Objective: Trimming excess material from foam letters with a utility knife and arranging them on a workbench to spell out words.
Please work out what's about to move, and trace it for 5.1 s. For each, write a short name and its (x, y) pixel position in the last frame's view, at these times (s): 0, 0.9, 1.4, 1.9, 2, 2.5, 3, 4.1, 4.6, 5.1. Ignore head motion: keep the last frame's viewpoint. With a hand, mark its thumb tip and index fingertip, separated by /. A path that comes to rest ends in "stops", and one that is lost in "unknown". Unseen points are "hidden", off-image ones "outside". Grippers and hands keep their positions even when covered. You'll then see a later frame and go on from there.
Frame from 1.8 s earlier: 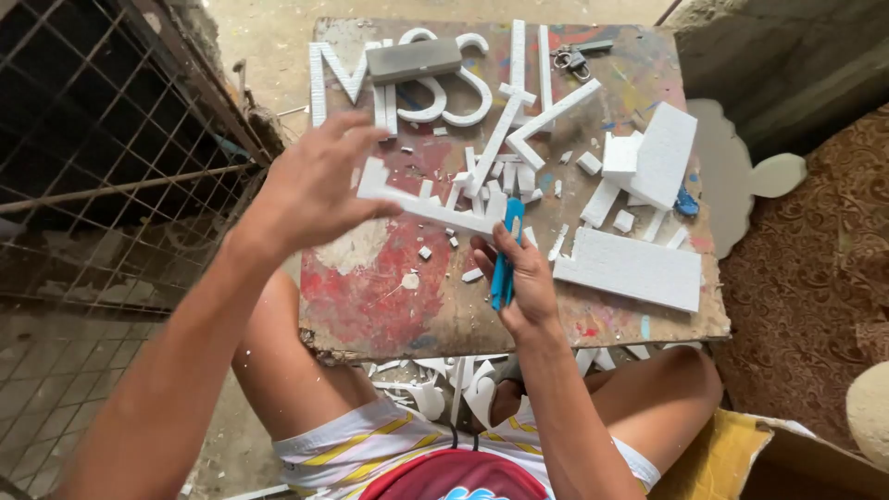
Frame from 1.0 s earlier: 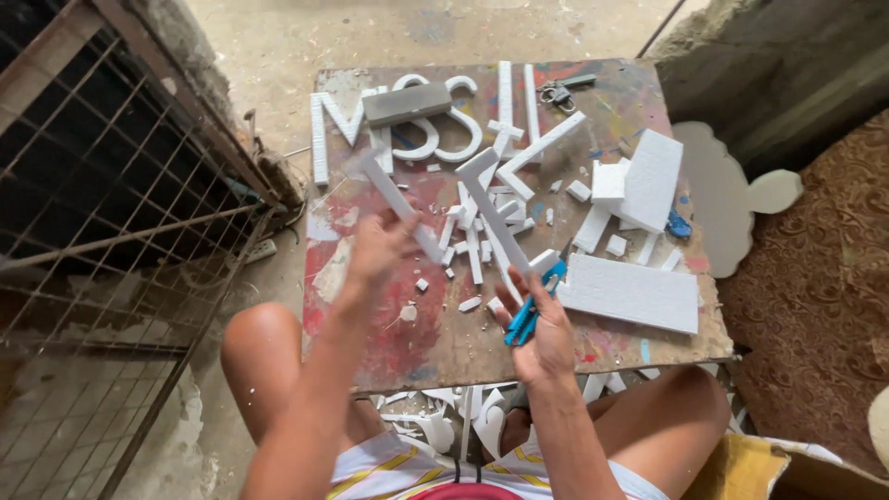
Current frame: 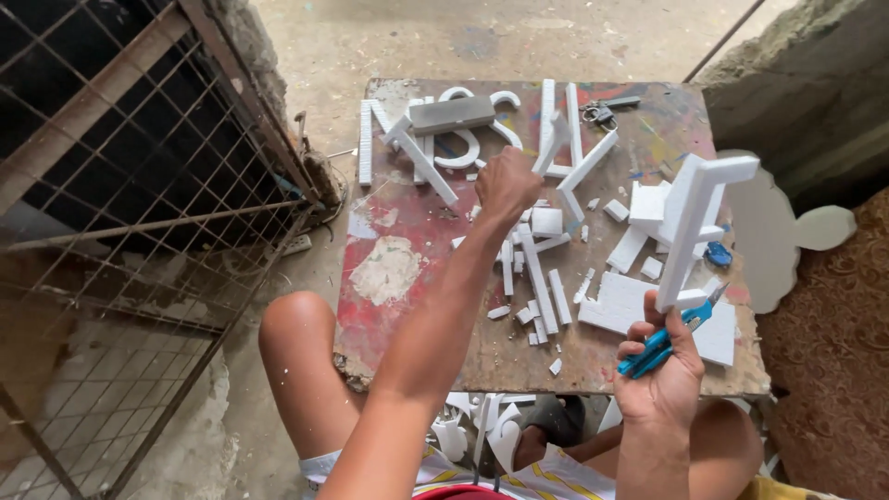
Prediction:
blue utility knife: (668, 337) (536, 330) (490, 337) (504, 328) (502, 328) (506, 315) (502, 303) stops
white foam letter E: (690, 233) (503, 234) (427, 256) (429, 260) (423, 264) (424, 263) (417, 265) (421, 265) (417, 266) (404, 265)
white foam letter T: (547, 153) (416, 257) (405, 244) (408, 252) (401, 255) (406, 261) (401, 264) (404, 268) (399, 267) (386, 270)
left hand: (520, 184)/(529, 186) (418, 266)/(421, 235) (424, 265)/(436, 239) (413, 269)/(416, 229) (397, 265)/(416, 237) (384, 260)/(434, 244) (382, 266)/(424, 241) (401, 280)/(433, 247) (388, 274)/(427, 244) (373, 271)/(413, 241)
right hand: (673, 313)/(664, 296) (520, 316)/(527, 314) (462, 330)/(479, 328) (473, 327)/(488, 321) (469, 326)/(484, 322) (465, 320)/(485, 296) (465, 311)/(474, 293) (471, 313)/(476, 290) stops

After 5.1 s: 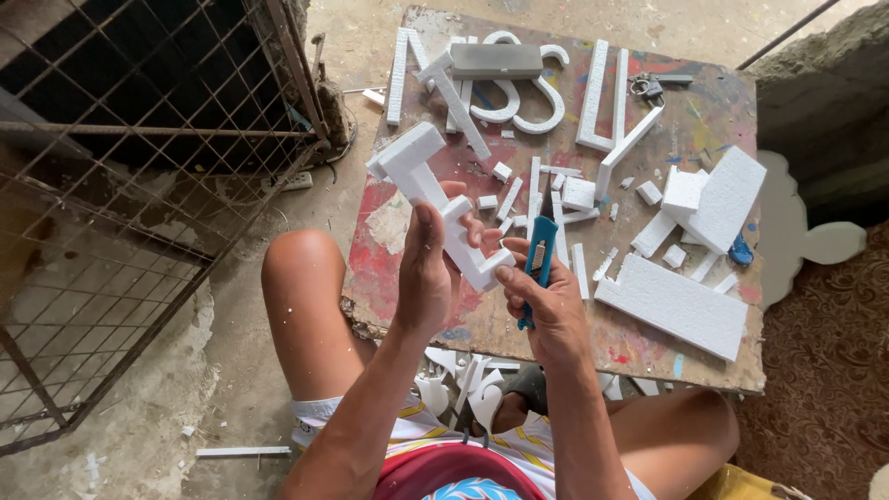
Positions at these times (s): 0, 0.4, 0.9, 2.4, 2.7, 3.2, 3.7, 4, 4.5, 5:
blue utility knife: (539, 261) (537, 261) (538, 261) (504, 197) (521, 193) (525, 189) (528, 168) (526, 169) (583, 149) (503, 257)
white foam letter E: (444, 211) (443, 212) (462, 217) (394, 242) (420, 243) (430, 251) (436, 241) (429, 242) (409, 243) (390, 240)
white foam letter T: (431, 212) (424, 209) (448, 214) (404, 231) (431, 232) (434, 243) (440, 230) (433, 231) (421, 229) (404, 231)
left hand: (419, 211)/(460, 186) (418, 217)/(459, 187) (406, 204)/(410, 156) (364, 179)/(342, 150) (451, 261)/(445, 220) (474, 259)/(469, 226) (486, 243)/(485, 215) (480, 237)/(488, 217) (461, 232)/(473, 218) (439, 232)/(449, 204)
right hand: (499, 271)/(506, 244) (494, 283)/(507, 251) (498, 285)/(508, 258) (468, 240)/(477, 219) (486, 237)/(491, 214) (496, 235)/(502, 212) (512, 212)/(512, 200) (508, 210)/(508, 199) (561, 171)/(545, 189) (500, 280)/(504, 236)

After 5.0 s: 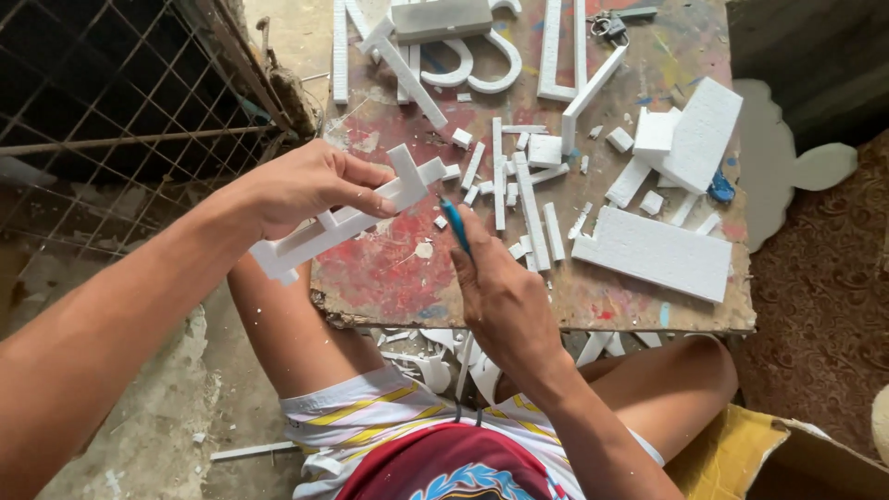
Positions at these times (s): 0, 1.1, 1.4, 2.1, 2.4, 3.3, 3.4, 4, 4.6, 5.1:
blue utility knife: (457, 229) (506, 265) (502, 171) (500, 213) (453, 201) (452, 198) (450, 192) (464, 233) (630, 245) (484, 75)
white foam letter E: (340, 226) (325, 234) (366, 236) (451, 244) (451, 244) (451, 244) (451, 244) (451, 244) (451, 244) (460, 240)
white foam letter T: (356, 215) (346, 219) (387, 223) (373, 176) (375, 184) (363, 176) (363, 173) (358, 156) (478, 73) (462, 59)
left hand: (389, 212)/(401, 181) (380, 210)/(392, 182) (424, 224)/(433, 195) (426, 156)/(425, 174) (432, 166)/(426, 187) (440, 165)/(426, 179) (437, 162)/(426, 173) (417, 152)/(429, 149) (510, 41)/(519, 18) (427, 287)/(425, 265)
right hand: (457, 253)/(456, 206) (489, 282)/(497, 246) (450, 199)/(490, 168) (497, 239)/(522, 190) (455, 250)/(474, 196) (458, 251)/(469, 191) (461, 241)/(468, 184) (464, 267)/(474, 230) (608, 257)/(625, 246) (514, 95)/(500, 92)

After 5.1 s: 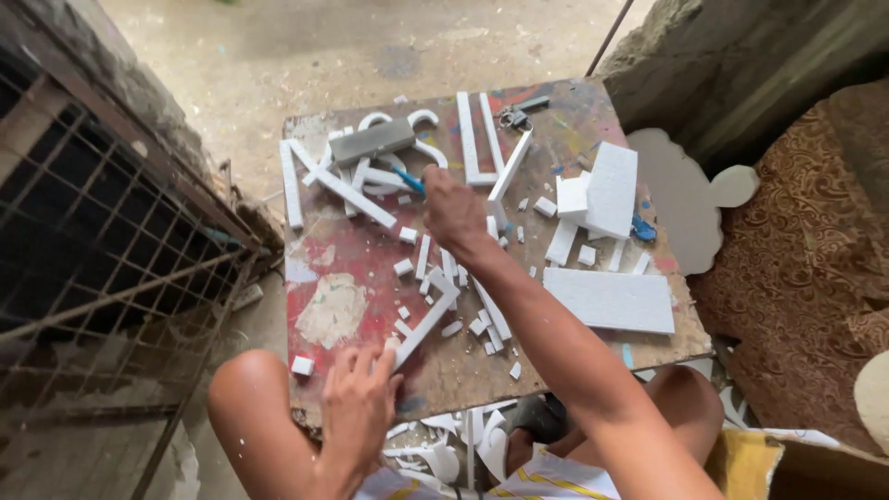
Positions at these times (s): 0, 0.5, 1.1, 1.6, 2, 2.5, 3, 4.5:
blue utility knife: (413, 183) (396, 187) (507, 126) (500, 175) (464, 259) (559, 322) (586, 322) (460, 264)
white foam letter E: (421, 328) (445, 354) (472, 345) (487, 367) (487, 367) (487, 367) (504, 357) (368, 236)
white foam letter L: (508, 169) (508, 169) (502, 172) (484, 169) (415, 252) (359, 251) (346, 247) (363, 233)
left hand: (400, 379)/(394, 358) (413, 382)/(411, 358) (431, 362)/(437, 340) (428, 315)/(423, 294) (446, 314)/(438, 282) (382, 301)/(377, 280) (371, 300)/(367, 278) (393, 297)/(393, 272)
right hand: (442, 194)/(430, 194) (420, 205)/(421, 197) (492, 143)/(504, 151) (471, 204)/(490, 198) (437, 287)/(455, 290) (539, 338)/(560, 356) (559, 349)/(567, 349) (422, 294)/(428, 279)

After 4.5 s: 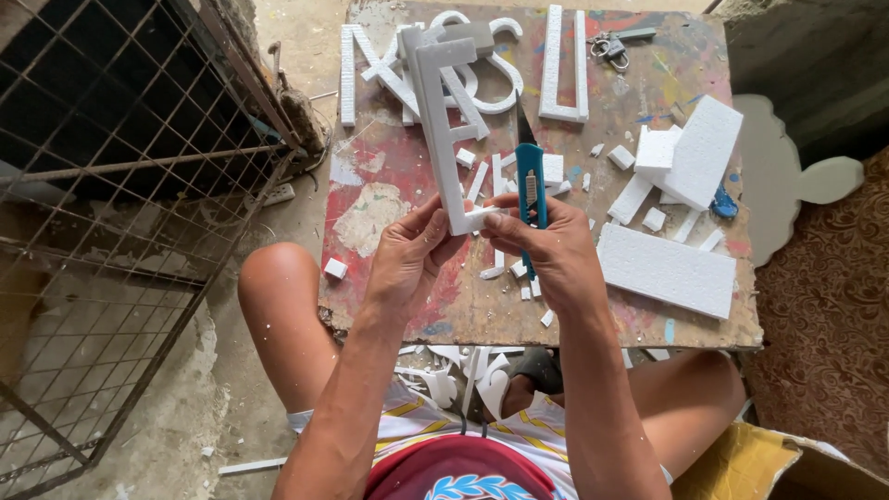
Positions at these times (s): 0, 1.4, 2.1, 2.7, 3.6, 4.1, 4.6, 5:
blue utility knife: (531, 192) (532, 195) (550, 190) (515, 181) (574, 208) (537, 197) (534, 198) (521, 181)
white foam letter E: (442, 136) (442, 150) (438, 140) (423, 210) (398, 224) (431, 241) (444, 243) (445, 217)
white foam letter L: (428, 136) (431, 143) (427, 123) (420, 195) (391, 205) (429, 219) (440, 225) (441, 209)
left hand: (446, 214)/(448, 189) (428, 109)/(404, 68) (431, 103)/(411, 61) (439, 189)/(437, 138) (404, 192)/(397, 136) (442, 211)/(440, 151) (457, 213)/(463, 154) (465, 190)/(472, 153)
right hand: (483, 215)/(489, 202) (491, 227)/(495, 214) (512, 214)/(508, 194) (527, 221)/(525, 156) (586, 258)/(580, 190) (566, 251)/(556, 183) (572, 248)/(556, 181) (550, 210)/(531, 174)

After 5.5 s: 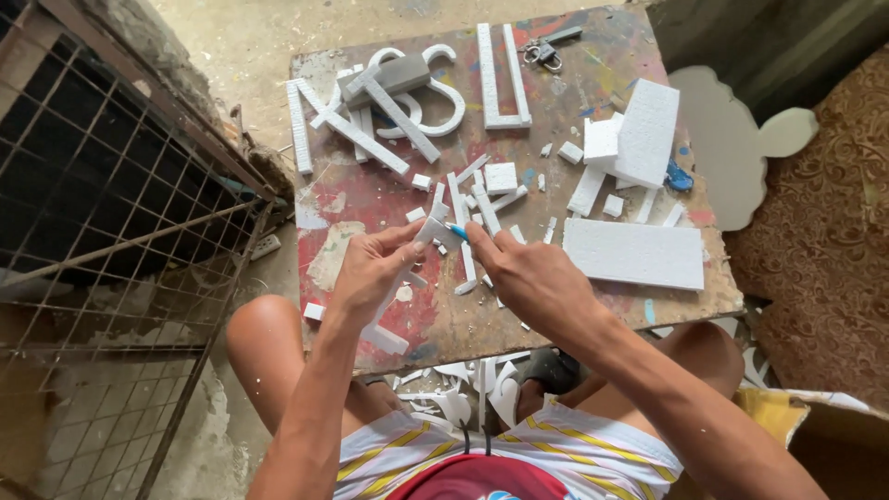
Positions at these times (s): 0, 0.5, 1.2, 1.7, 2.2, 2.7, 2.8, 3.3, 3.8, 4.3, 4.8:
blue utility knife: (460, 232) (468, 239) (478, 242) (518, 207) (578, 154) (676, 204) (665, 203) (666, 210) (693, 216) (733, 203) (563, 174)
white foam letter E: (399, 278) (408, 285) (411, 282) (443, 274) (494, 205) (584, 238) (576, 240) (578, 257) (594, 258) (622, 245) (494, 240)
white foam letter L: (393, 271) (403, 278) (406, 274) (437, 279) (397, 178) (388, 111) (392, 123) stops
white foam letter I: (515, 72) (515, 72) (515, 72) (515, 72) (515, 72) (515, 72) (515, 72) (515, 72) (515, 72) (527, 44) (444, 224)
left hand: (428, 251)/(427, 220) (435, 253)/(434, 224) (437, 253)/(435, 224) (459, 247)/(445, 203) (399, 116)/(392, 106) (372, 89)/(358, 101) (396, 101)/(375, 116) (378, 122)/(345, 111) (495, 89)/(483, 88) (537, 83)/(527, 78) (447, 273)/(448, 252)
right hand: (495, 257)/(469, 223) (493, 263)/(474, 227) (507, 265)/(487, 231) (481, 240)/(503, 210) (550, 156)/(558, 152) (647, 199)/(653, 196) (638, 198)/(641, 195) (637, 213)/(645, 208) (663, 213)/(669, 212) (698, 199)/(701, 198) (534, 182)/(539, 177)

